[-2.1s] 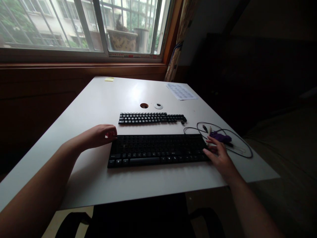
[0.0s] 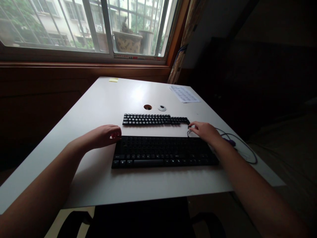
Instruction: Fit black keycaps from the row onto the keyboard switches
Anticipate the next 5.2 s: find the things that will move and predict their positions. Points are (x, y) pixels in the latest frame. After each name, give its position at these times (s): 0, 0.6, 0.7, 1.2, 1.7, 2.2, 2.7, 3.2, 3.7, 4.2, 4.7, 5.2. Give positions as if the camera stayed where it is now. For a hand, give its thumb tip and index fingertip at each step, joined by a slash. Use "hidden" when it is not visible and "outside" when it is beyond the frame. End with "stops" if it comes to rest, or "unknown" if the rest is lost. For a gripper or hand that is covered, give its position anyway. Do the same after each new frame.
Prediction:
small black keycap: (189, 126) (210, 152) (210, 153) (210, 153) stops
right hand: (190, 128)/(189, 128) (211, 153)/(209, 152) (211, 154)/(210, 154) (212, 155)/(210, 155) (212, 155)/(209, 153) (211, 153)/(208, 144) stops

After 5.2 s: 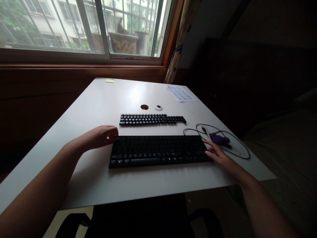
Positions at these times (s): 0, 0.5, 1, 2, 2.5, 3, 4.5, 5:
right hand: (206, 151)/(203, 141) (208, 149)/(205, 141) (206, 150)/(205, 141) (208, 150)/(206, 141) (217, 151)/(208, 150) unknown

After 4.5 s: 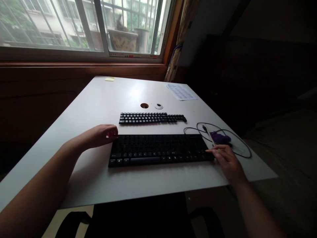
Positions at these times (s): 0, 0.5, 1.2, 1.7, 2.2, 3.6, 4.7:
wide black keycap: (122, 122) (122, 122) (122, 122) (122, 122) (122, 122) (118, 128) (115, 148)
left hand: (116, 137)/(115, 138) (116, 138)/(115, 138) (116, 138)/(115, 138) (118, 128)/(117, 125) (120, 126)/(123, 122) (119, 132)/(118, 130) (112, 151)/(116, 148)

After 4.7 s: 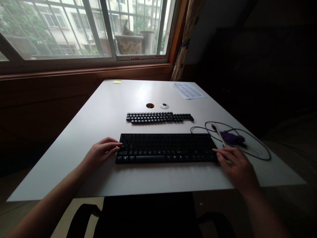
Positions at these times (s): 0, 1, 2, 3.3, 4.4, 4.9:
left hand: (119, 148)/(122, 146) (118, 148)/(121, 148) (118, 149)/(121, 146) (115, 150)/(125, 148) (122, 146)/(116, 152) (121, 140)/(116, 148)
right hand: (219, 155)/(213, 150) (218, 155)/(213, 149) (218, 155)/(213, 149) (218, 155)/(214, 149) (133, 165)/(125, 155) (130, 163)/(120, 155)

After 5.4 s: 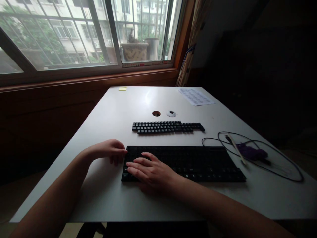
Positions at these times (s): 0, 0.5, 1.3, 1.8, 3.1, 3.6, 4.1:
small black keycap: (139, 132) (139, 132) (139, 132) (139, 132) (136, 135) (134, 136) (133, 138)
left hand: (130, 152)/(123, 160) (130, 154)/(122, 160) (130, 154)/(121, 161) (130, 136)/(132, 135) (133, 137)/(136, 134) (132, 137)/(136, 135) (132, 139)/(134, 138)

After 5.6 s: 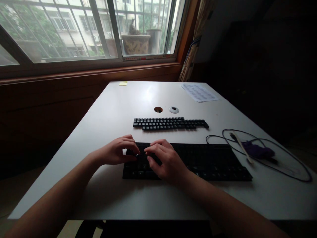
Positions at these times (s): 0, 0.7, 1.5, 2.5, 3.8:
right hand: (149, 158)/(145, 153) (144, 175)/(147, 163) stops

